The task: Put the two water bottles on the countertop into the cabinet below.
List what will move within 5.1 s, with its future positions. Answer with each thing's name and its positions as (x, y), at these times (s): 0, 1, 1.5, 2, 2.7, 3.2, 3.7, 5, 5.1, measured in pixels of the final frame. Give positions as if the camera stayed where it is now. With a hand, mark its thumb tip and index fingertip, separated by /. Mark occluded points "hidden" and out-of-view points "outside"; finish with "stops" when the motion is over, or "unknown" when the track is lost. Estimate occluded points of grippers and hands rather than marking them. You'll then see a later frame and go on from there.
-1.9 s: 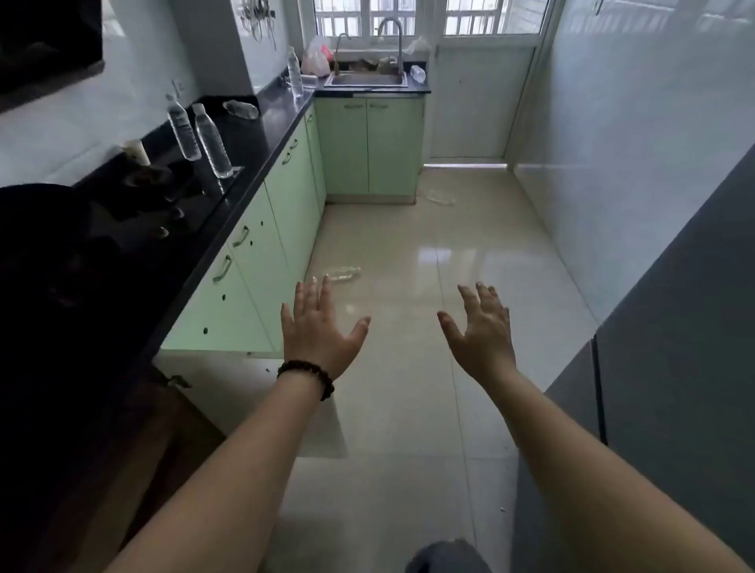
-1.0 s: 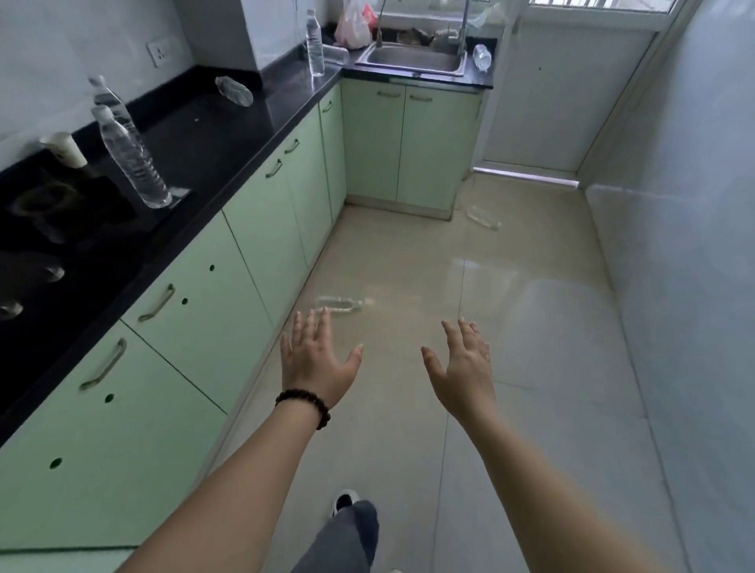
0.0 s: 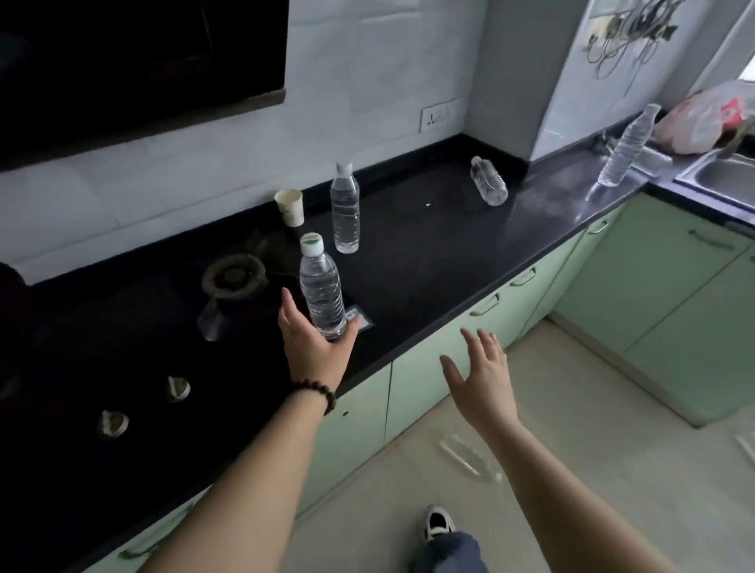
clear water bottle, white cap with green mark: (322, 289) (296, 265) (256, 305) (157, 503) hidden hidden hidden outside outside
clear ribbed water bottle, white cap: (344, 210) (344, 210) (348, 222) (287, 342) outside hidden outside outside outside
left hand: (358, 320)/(287, 292) (319, 249)/(289, 238) (280, 281)/(245, 280) (185, 455)/(124, 481) unknown
right hand: (444, 353)/(466, 324) (334, 210)/(362, 173) (333, 225)/(349, 202) (266, 365)/(278, 316) outside unknown

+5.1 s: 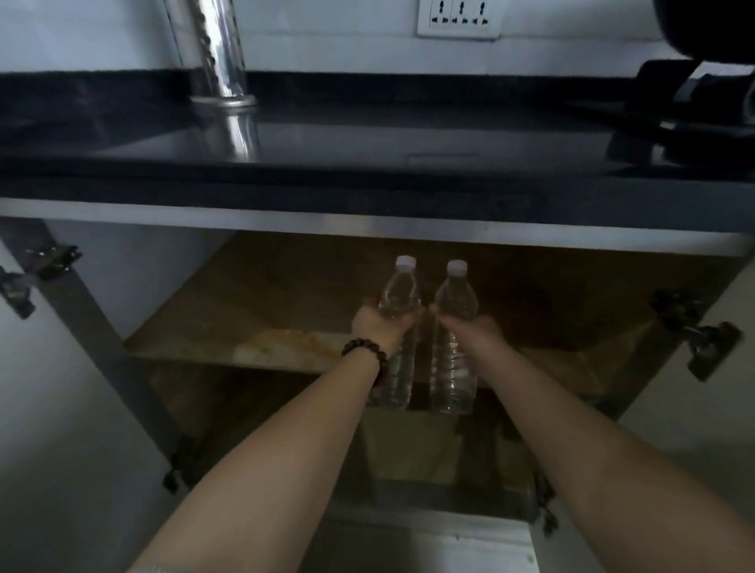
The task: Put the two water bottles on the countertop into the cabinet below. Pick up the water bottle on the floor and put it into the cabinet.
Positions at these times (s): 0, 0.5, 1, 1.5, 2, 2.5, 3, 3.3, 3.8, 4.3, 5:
clear water bottle, white cap with green mark: (398, 333) (400, 340) (391, 331) (380, 323) (372, 282) (372, 282) hidden hidden hidden hidden hidden
clear ribbed water bottle, white cap: (454, 337) (444, 342) (427, 332) (427, 324) (456, 280) (456, 280) hidden hidden hidden hidden hidden
left hand: (423, 308)/(393, 300) (425, 324)/(405, 306) (414, 391)/(404, 315) (416, 373)/(378, 308) (458, 313)/(384, 225) unknown
right hand: (425, 307)/(443, 322) (434, 319)/(448, 312) (404, 368)/(422, 317) (415, 347)/(430, 309) (537, 303)/(553, 255) unknown

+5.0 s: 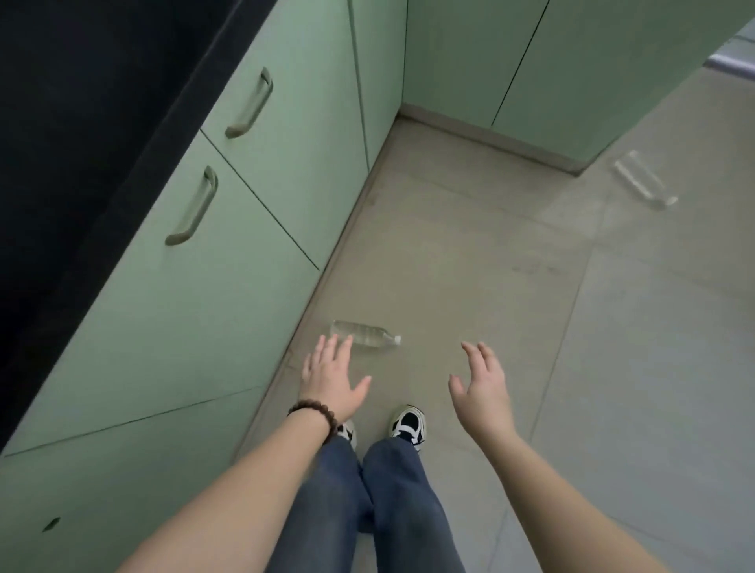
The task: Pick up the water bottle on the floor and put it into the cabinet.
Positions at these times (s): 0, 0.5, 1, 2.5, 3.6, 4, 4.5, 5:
clear water bottle, white cap: (365, 336) (365, 336) (367, 326) outside outside outside outside outside
left hand: (369, 369)/(348, 329) (373, 342)/(363, 313) (375, 331)/(364, 317) outside outside outside unknown
right hand: (454, 375)/(464, 343) (426, 330)/(432, 313) (417, 322)/(423, 305) outside outside outside outside unknown

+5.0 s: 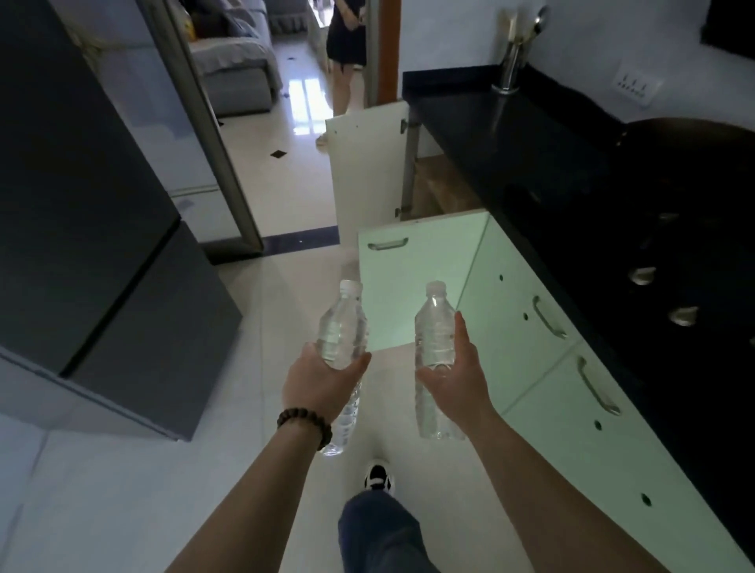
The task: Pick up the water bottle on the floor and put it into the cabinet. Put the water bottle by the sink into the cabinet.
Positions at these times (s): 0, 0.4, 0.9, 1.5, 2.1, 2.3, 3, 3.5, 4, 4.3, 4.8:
clear water bottle, white cap: (341, 366) (317, 218) (313, 155) (360, 154) (399, 173) (421, 186) (455, 191) (442, 173) (436, 159) (436, 159) hidden
clear squarish water bottle, white cap: (438, 360) (386, 215) (353, 151) (375, 157) (413, 174) (436, 199) (474, 216) (457, 192) (452, 179) (452, 179) hidden
left hand: (371, 351)/(343, 357) (338, 205)/(318, 217) (328, 153)/(317, 157) (372, 158)/(364, 161) (398, 186)/(401, 187) (424, 196)/(425, 194) (460, 196)/(462, 193) (439, 188)/(448, 184) (415, 147)/(438, 146) (387, 161)/(418, 164) (328, 213)/(367, 224)
right hand: (418, 364)/(457, 310) (374, 222)/(406, 186) (342, 156)/(380, 140) (373, 168)/(409, 159) (413, 179)/(442, 183) (437, 200)/(459, 202) (474, 218)/(485, 218) (450, 200)/(467, 201) (413, 162)/(432, 172) (374, 182)/(383, 196) (286, 235)/(272, 259)

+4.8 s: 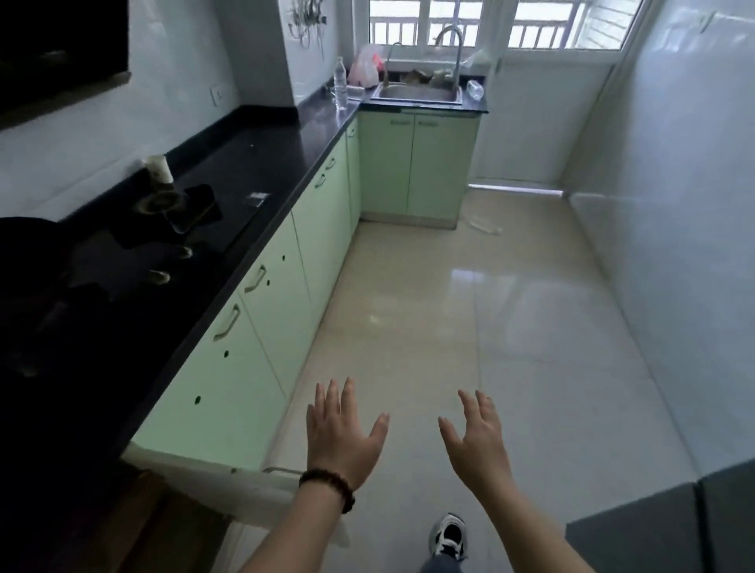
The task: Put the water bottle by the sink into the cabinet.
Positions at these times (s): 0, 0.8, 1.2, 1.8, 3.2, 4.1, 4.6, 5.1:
clear round water bottle, white cap: (340, 85) (340, 85) (340, 85) (340, 85) (334, 89) (338, 96) (365, 118) (438, 156)
clear water bottle, green cap: (354, 93) (354, 93) (354, 93) (354, 93) (347, 85) (336, 92) (340, 115) (391, 160)
left hand: (383, 406)/(345, 372) (442, 225)/(415, 210) (409, 169)/(387, 160) (384, 121)/(367, 115) (340, 79)/(332, 80) (340, 85)/(334, 88) (358, 106)/(358, 111) (428, 145)/(438, 153)
right hand: (442, 414)/(463, 386) (480, 240)/(490, 232) (438, 179)/(447, 174) (409, 128)/(416, 124) (350, 84)/(353, 78) (341, 85)/(336, 81) (353, 102)/(339, 100) (410, 141)/(388, 141)

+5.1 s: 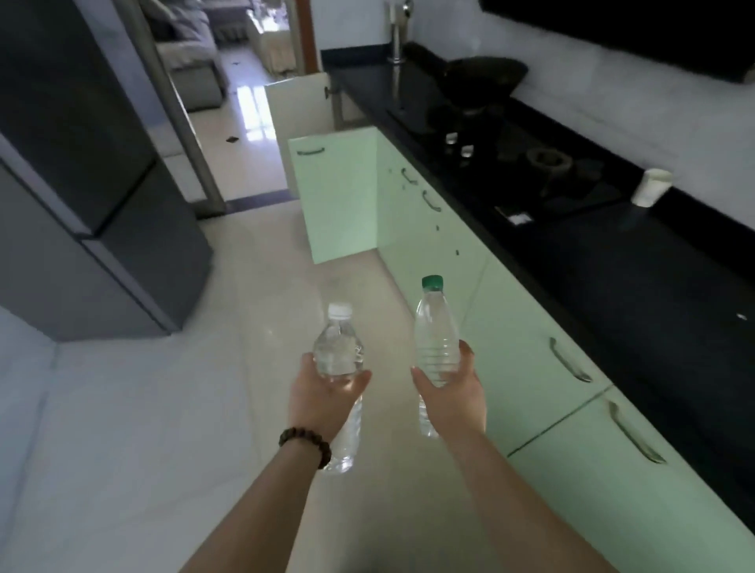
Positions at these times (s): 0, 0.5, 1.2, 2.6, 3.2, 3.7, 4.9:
clear round water bottle, white cap: (339, 388) (239, 284) (189, 161) (296, 94) (350, 129) (367, 131) (338, 90)
clear water bottle, green cap: (436, 354) (325, 259) (242, 155) (314, 101) (362, 133) (374, 137) (344, 97)
left hand: (367, 371)/(332, 362) (258, 268)/(231, 269) (201, 150)/(184, 152) (305, 91)/(303, 93) (353, 121)/(354, 124) (368, 125)/(370, 129) (330, 99)/(340, 98)
right hand: (415, 366)/(456, 338) (301, 262)/(333, 244) (226, 152)/(247, 144) (307, 99)/(321, 102) (354, 129)/(364, 130) (370, 125)/(374, 130) (331, 104)/(346, 104)

